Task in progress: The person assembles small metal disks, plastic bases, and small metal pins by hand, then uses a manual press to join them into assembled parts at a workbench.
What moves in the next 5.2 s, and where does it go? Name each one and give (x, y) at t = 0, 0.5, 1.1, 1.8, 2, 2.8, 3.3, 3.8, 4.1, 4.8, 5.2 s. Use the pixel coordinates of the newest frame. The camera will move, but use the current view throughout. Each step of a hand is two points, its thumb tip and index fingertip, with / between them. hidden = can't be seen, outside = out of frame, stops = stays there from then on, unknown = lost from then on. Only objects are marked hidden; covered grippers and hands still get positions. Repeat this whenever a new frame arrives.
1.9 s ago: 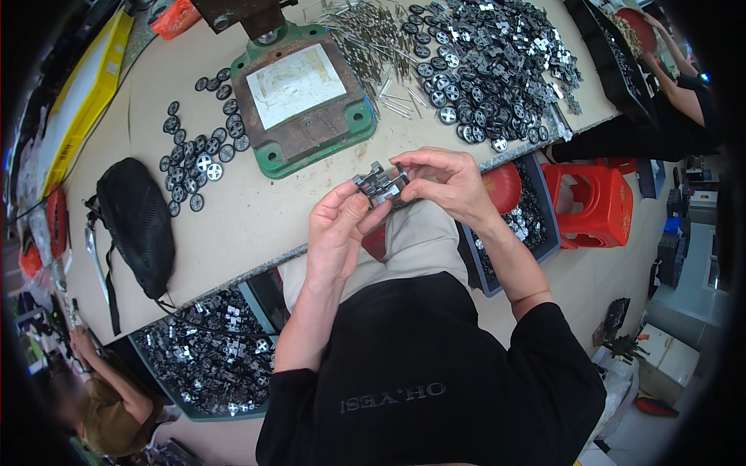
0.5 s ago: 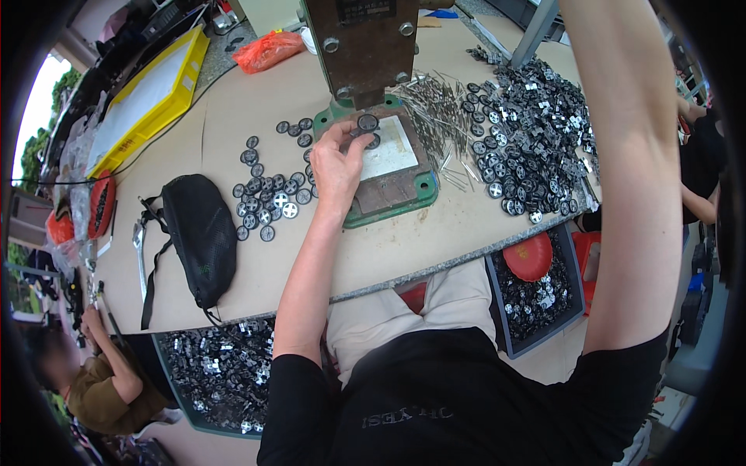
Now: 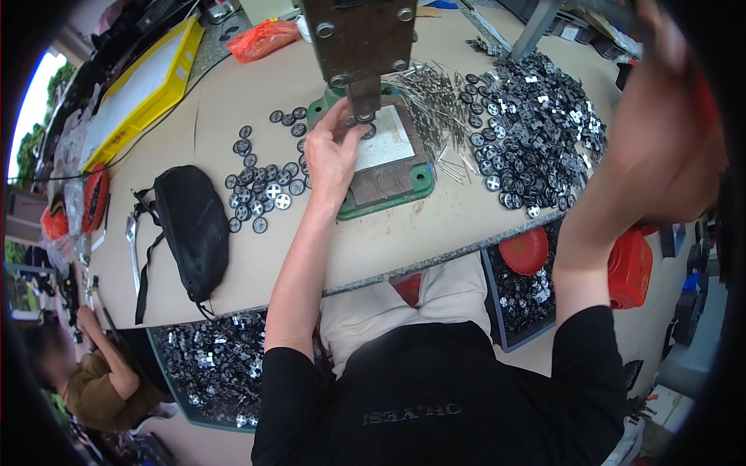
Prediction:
gray plastic base with two wheels: (362, 123) (212, 312) hidden hidden hidden hidden hidden hidden hidden hidden hidden
black and silver wheel disk: hidden hidden (283, 188) (360, 221) (389, 233) (399, 232) (398, 231) (398, 234) (402, 231) (407, 234) (407, 236)
thin metal pin: hidden hidden hidden (416, 202) (401, 227) hidden hidden hidden (417, 221) (426, 227) (427, 231)
gray plastic base: hidden hidden hidden hidden hidden hidden hidden (494, 86) (470, 145) (446, 206) (449, 214)
left hand: (370, 126)/(355, 99) (213, 325)/(204, 305) (289, 199)/(283, 187) (327, 211)/(329, 196) (384, 230)/(390, 211) (392, 234)/(400, 213) (390, 232)/(398, 210) (389, 236)/(397, 213) (395, 235)/(402, 212) (407, 239)/(407, 217) (408, 243)/(406, 222)

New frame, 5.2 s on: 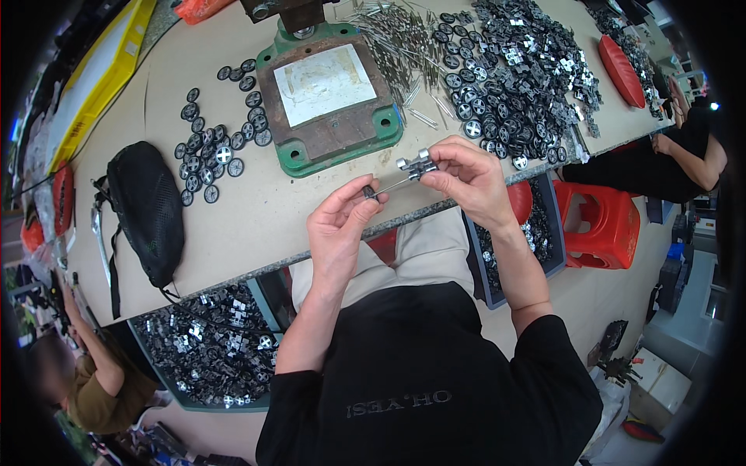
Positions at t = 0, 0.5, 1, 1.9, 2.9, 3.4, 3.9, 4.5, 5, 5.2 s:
thin metal pin: (393, 186) (394, 187) (390, 193) (393, 198) (395, 194) (413, 189) hidden hidden hidden (406, 176)
gray plastic base: (417, 165) (416, 164) (410, 173) (418, 180) (418, 180) (395, 187) (397, 189) (394, 183) stops
black and silver wheel disk: hidden hidden hidden hidden hidden hidden (466, 127) (435, 138) (412, 166) (414, 166)
left hand: (371, 202)/(368, 177) (374, 202)/(369, 178) (375, 206)/(366, 180) (371, 206)/(367, 184) (375, 203)/(371, 184) (382, 203)/(384, 180) (379, 200)/(389, 181) (376, 196)/(385, 180) (379, 198)/(379, 175) (380, 200)/(376, 175)
right hand: (424, 176)/(422, 158) (424, 174)/(419, 160) (415, 187)/(409, 178) (420, 190)/(416, 182) (422, 182)/(418, 167) (406, 198)/(400, 186) (470, 138)/(471, 118) (446, 134)/(442, 128) (422, 175)/(420, 160) (423, 176)/(420, 161)

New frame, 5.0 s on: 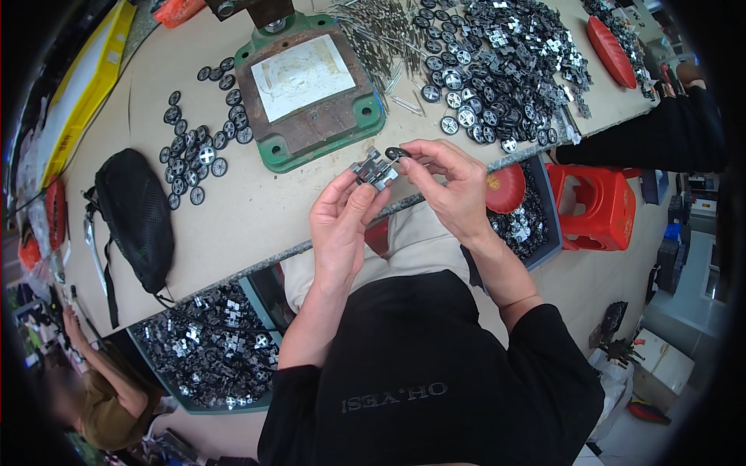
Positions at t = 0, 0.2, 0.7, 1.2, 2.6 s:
black and silver wheel disk: hidden hidden hidden (361, 186) (281, 78)
gray plastic base: (375, 170) (375, 172) (372, 175) (376, 172) (267, 70)
black and silver wheel disk: (397, 154) (399, 154) (396, 157) (398, 155) (273, 56)
left hand: (365, 189)/(364, 165) (366, 190)/(361, 165) (375, 197)/(361, 168) (372, 194)/(372, 166) (277, 73)/(263, 68)

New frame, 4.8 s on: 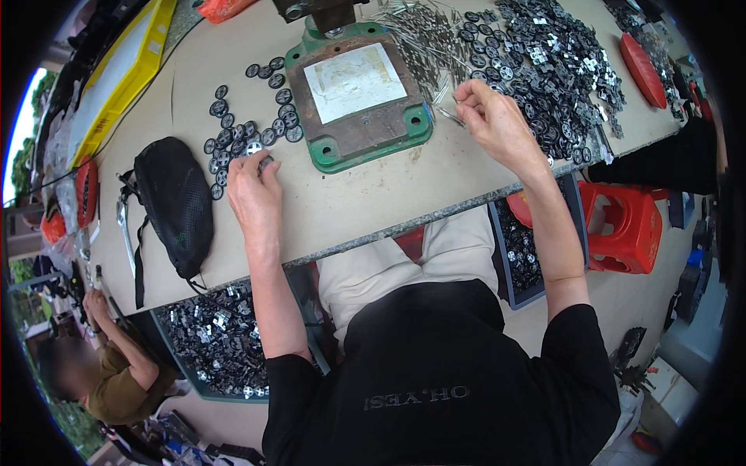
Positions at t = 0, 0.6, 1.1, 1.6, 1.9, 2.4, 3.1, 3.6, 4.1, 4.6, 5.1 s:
black and silver wheel disk: (266, 164) (375, 185) (389, 184) (394, 186) (403, 182) (398, 178) (399, 184) (402, 180) (400, 181) (408, 190) (411, 189)
thin metal pin: (459, 103) (433, 132) (401, 168) (400, 177) (405, 171) (413, 161) (415, 168) (425, 173) (422, 173) (427, 180) (421, 186)
gray plastic base: hidden hidden hidden hidden hidden hidden (517, 61) (447, 146) (445, 145) (446, 159) (431, 170)
left hand: (271, 165)/(264, 155) (369, 189)/(373, 166) (377, 189)/(388, 161) (385, 190)/(392, 163) (392, 186)/(402, 162) (383, 176)/(396, 157) (386, 182)/(398, 162) (403, 186)/(400, 162) (405, 188)/(398, 166) (403, 191)/(405, 169) (411, 194)/(407, 171)
right hand: (467, 107)/(462, 100) (387, 177)/(381, 170) (412, 168)/(407, 158) (410, 180)/(408, 174) (416, 178)/(414, 171) (497, 104)/(491, 93) (511, 68)/(520, 51) (449, 144)/(439, 131) (442, 154)/(439, 134) (448, 171)/(445, 137) (441, 180)/(435, 146)

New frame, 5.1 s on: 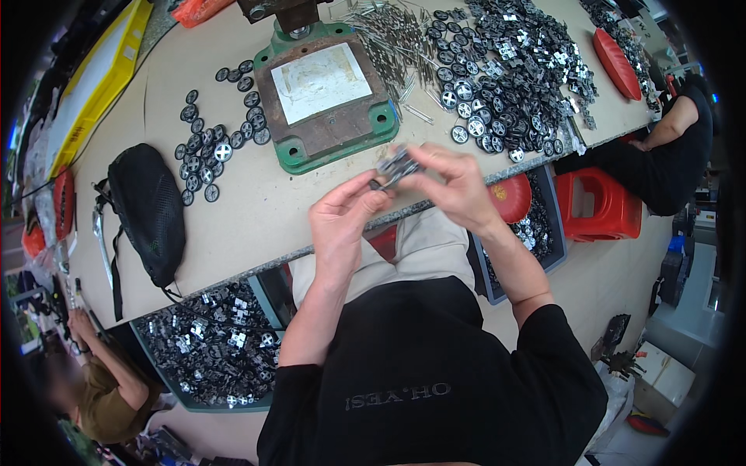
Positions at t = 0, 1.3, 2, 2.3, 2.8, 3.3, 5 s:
black and silver wheel disk: (378, 186) hidden hidden hidden (371, 193) (370, 191) (318, 73)
thin metal pin: (388, 183) hidden (404, 171) (403, 169) hidden hidden hidden
gray plastic base: (397, 167) (386, 176) (386, 176) (385, 175) (385, 183) (378, 176) (304, 67)
black and silver wheel disk: (459, 134) (446, 146) (414, 158) (410, 160) (408, 167) (397, 161) (314, 58)
left hand: (377, 192)/(374, 169) (372, 189)/(377, 170) (375, 190)/(379, 172) (380, 193)/(376, 170) (369, 193)/(379, 177) (389, 196)/(376, 171) (314, 73)/(301, 63)
right hand: (407, 177)/(401, 142) (441, 151)/(437, 135) (422, 170)/(412, 156) (417, 172)/(416, 153) (414, 175)/(409, 158) (410, 171)/(407, 149) unknown

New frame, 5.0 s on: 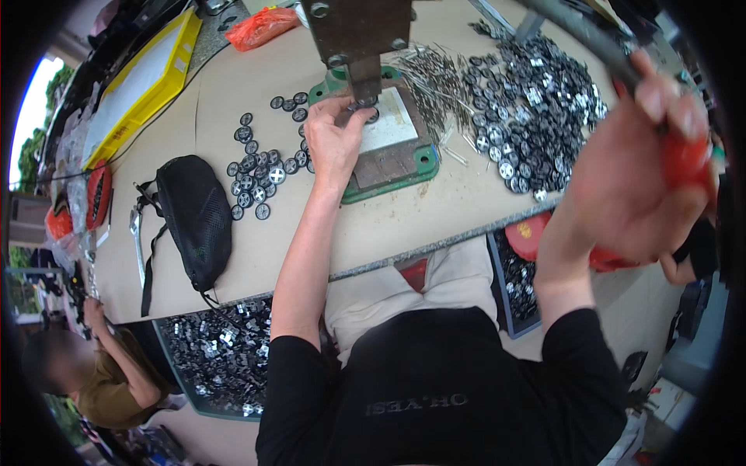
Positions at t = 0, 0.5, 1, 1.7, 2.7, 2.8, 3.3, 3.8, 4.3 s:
gray plastic base: (358, 108) (248, 289) hidden hidden hidden hidden hidden hidden hidden
thin metal pin: hidden hidden (451, 154) (444, 148) (411, 195) (412, 195) (421, 199) (420, 202) (421, 195)
left hand: (367, 115)/(355, 105) (251, 300)/(245, 283) (280, 206)/(272, 194) (293, 171)/(289, 151) (385, 203)/(398, 187) (387, 203)/(400, 187) (398, 204)/(410, 189) stops

